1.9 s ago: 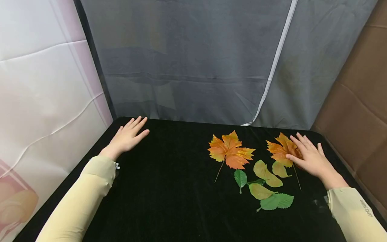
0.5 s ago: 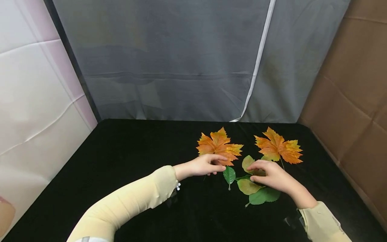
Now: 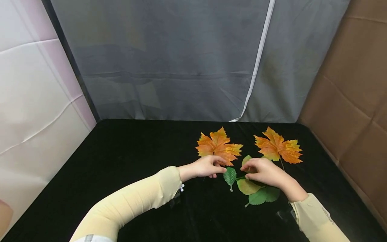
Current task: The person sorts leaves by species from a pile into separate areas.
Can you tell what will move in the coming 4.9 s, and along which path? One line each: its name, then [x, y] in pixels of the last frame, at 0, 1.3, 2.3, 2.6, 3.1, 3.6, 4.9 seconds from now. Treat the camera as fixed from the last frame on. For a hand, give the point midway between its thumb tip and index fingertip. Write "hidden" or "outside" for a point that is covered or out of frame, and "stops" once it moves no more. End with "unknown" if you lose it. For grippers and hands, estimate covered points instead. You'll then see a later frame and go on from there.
small green leaf: [230, 176] [229, 175] [219, 165] [216, 163] [209, 158] [182, 141] [161, 130]
narrow curled green leaf: [242, 177] [240, 176] [239, 170] [237, 171] stops
left hand: [218, 166] [219, 174] [213, 161] [210, 160] [203, 155] [174, 138] [153, 126]
right hand: [235, 172] [235, 174] [229, 165] [227, 169] [226, 170] stops

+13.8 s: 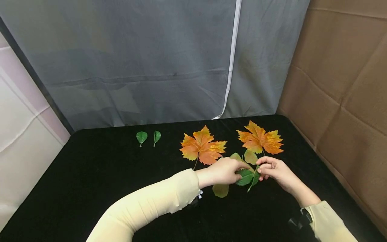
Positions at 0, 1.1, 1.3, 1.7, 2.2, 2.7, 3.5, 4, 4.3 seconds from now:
small green leaf: [244, 177] [210, 138] [198, 129] [179, 122] [172, 129] [171, 136] stops
small green leaf: [255, 179] [247, 186] [248, 188] [248, 189] [247, 189] [247, 189] [249, 183] [238, 161] [226, 152]
left hand: [237, 173] [202, 135] [190, 126] [170, 119] [163, 125] [163, 133] [164, 136] stops
right hand: [248, 167] [241, 179] [241, 181] [240, 183] [240, 183] [240, 183] [241, 176] [231, 155] [219, 146]

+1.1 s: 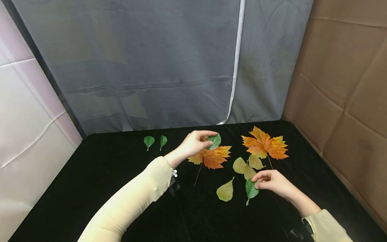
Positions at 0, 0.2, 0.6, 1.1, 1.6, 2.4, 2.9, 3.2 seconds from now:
small green leaf: [214, 141] [202, 133] [184, 126] [178, 133] [177, 139] stops
small green leaf: [251, 190] [252, 191] [251, 192] [251, 193] [251, 193] [252, 187] [241, 165] [230, 156]
left hand: [206, 139] [195, 130] [176, 123] [169, 129] [169, 137] [170, 140] stops
right hand: [245, 183] [245, 185] [244, 186] [244, 186] [244, 186] [245, 179] [235, 159] [223, 150]

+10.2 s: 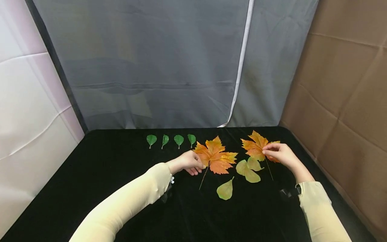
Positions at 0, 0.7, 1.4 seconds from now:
right hand: [254, 151] [259, 165] [261, 163]

